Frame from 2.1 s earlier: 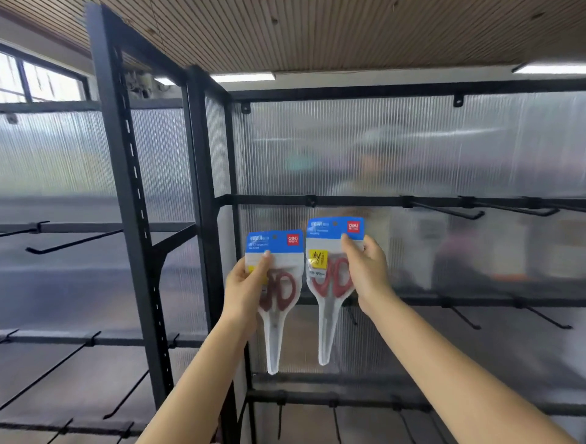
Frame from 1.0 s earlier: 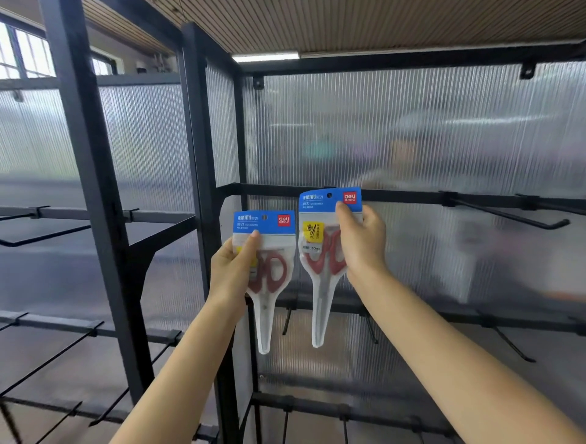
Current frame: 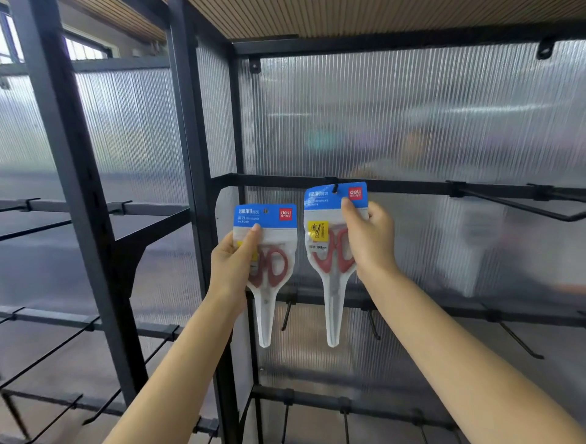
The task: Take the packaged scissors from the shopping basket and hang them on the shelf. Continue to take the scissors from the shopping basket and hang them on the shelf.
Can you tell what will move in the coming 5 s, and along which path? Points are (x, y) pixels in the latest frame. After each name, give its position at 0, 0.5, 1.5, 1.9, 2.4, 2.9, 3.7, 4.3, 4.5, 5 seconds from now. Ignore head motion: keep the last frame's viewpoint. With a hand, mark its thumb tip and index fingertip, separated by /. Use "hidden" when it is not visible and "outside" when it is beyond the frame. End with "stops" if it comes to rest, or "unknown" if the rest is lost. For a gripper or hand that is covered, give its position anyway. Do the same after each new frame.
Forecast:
packaged red-handled scissors: (333, 249) (331, 235) (331, 203) (331, 203) hidden hidden hidden hidden hidden hidden
packaged red-handled scissors: (266, 264) (275, 267) (328, 276) (338, 254) (333, 252) (330, 233) (326, 232) hidden hidden hidden
left hand: (257, 225)/(263, 228) (266, 230)/(271, 233) (324, 237)/(329, 242) (326, 268)/(328, 268) (320, 258)/(322, 263) (319, 241)/(316, 249) (377, 288)/(368, 281) outside unknown
right hand: (346, 197)/(343, 207) (339, 193)/(338, 204) (343, 219)/(350, 216) (349, 191)/(355, 189) (344, 186)/(346, 185) (342, 184)/(345, 183) (394, 263)/(404, 245) unknown

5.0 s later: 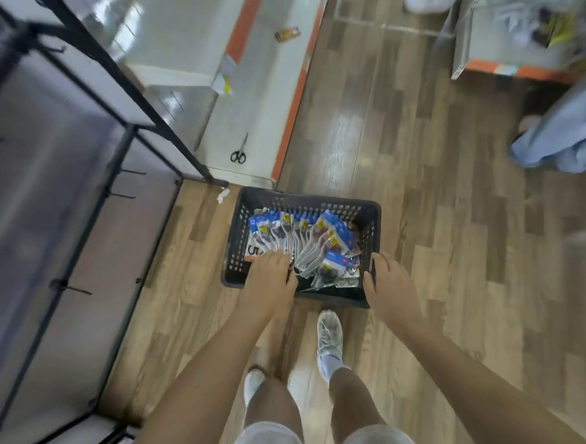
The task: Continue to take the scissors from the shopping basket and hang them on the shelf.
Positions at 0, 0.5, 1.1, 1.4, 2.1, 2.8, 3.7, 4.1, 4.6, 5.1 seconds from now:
packaged red-handled scissors: (335, 240) (335, 240) (334, 245) (336, 245) (332, 241) (327, 222) outside hidden hidden hidden
packaged red-handled scissors: hidden (327, 237) (327, 237) (328, 237) (323, 234) (302, 221) outside hidden hidden hidden
left hand: (293, 269)/(288, 267) (310, 261)/(308, 252) (328, 240)/(324, 234) (330, 236)/(324, 234) (323, 233)/(324, 234) (298, 215)/(301, 218) outside unknown
right hand: (368, 275)/(376, 257) (340, 265)/(347, 257) (329, 248)/(350, 240) (328, 249)/(355, 242) (326, 244)/(343, 242) (329, 222)/(340, 212) (5, 12)/outside unknown

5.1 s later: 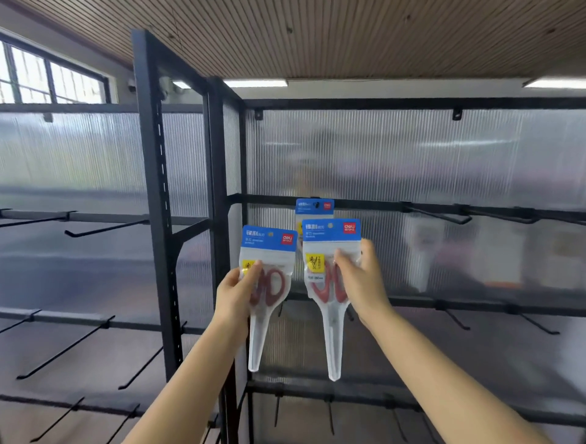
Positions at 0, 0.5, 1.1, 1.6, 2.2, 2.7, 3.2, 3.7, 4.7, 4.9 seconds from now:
packaged red-handled scissors: (331, 282) (323, 242) (321, 241) (321, 235) (320, 211) (320, 211) hidden hidden hidden hidden
packaged red-handled scissors: (266, 284) (267, 254) (267, 253) (271, 257) (306, 266) (328, 256) (320, 241) (321, 246) (315, 238) (315, 238)
left hand: (259, 263)/(261, 272) (259, 235)/(260, 241) (259, 238)/(262, 239) (262, 242)/(264, 243) (298, 254)/(299, 260) (315, 259)/(314, 261) (306, 240)/(305, 241) (305, 244)/(305, 246) (300, 236)/(298, 238) (299, 236)/(294, 239)
right hand: (335, 248)/(341, 239) (328, 211)/(326, 214) (326, 212)/(325, 220) (323, 211)/(328, 221) (316, 232)/(317, 232) (323, 214)/(325, 213) (323, 196)/(327, 198) (322, 198)/(326, 202) (324, 208)/(325, 199) (332, 230)/(330, 206)

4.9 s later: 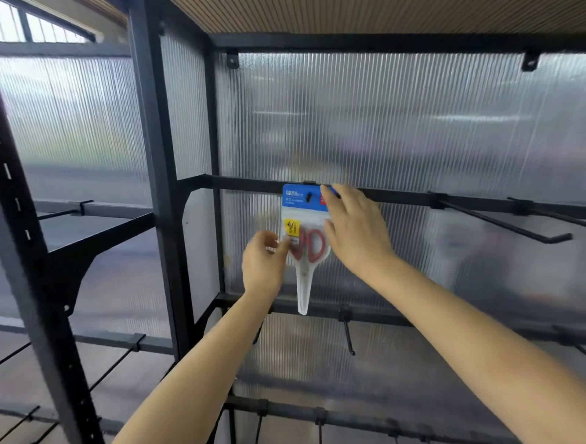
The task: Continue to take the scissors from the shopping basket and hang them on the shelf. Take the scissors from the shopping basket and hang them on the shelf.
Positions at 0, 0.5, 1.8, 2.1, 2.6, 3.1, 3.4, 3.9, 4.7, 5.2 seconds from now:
left hand: (286, 236)/(280, 239) (398, 402)/(389, 371) unknown
right hand: (332, 230)/(331, 196) (413, 397)/(431, 348) unknown

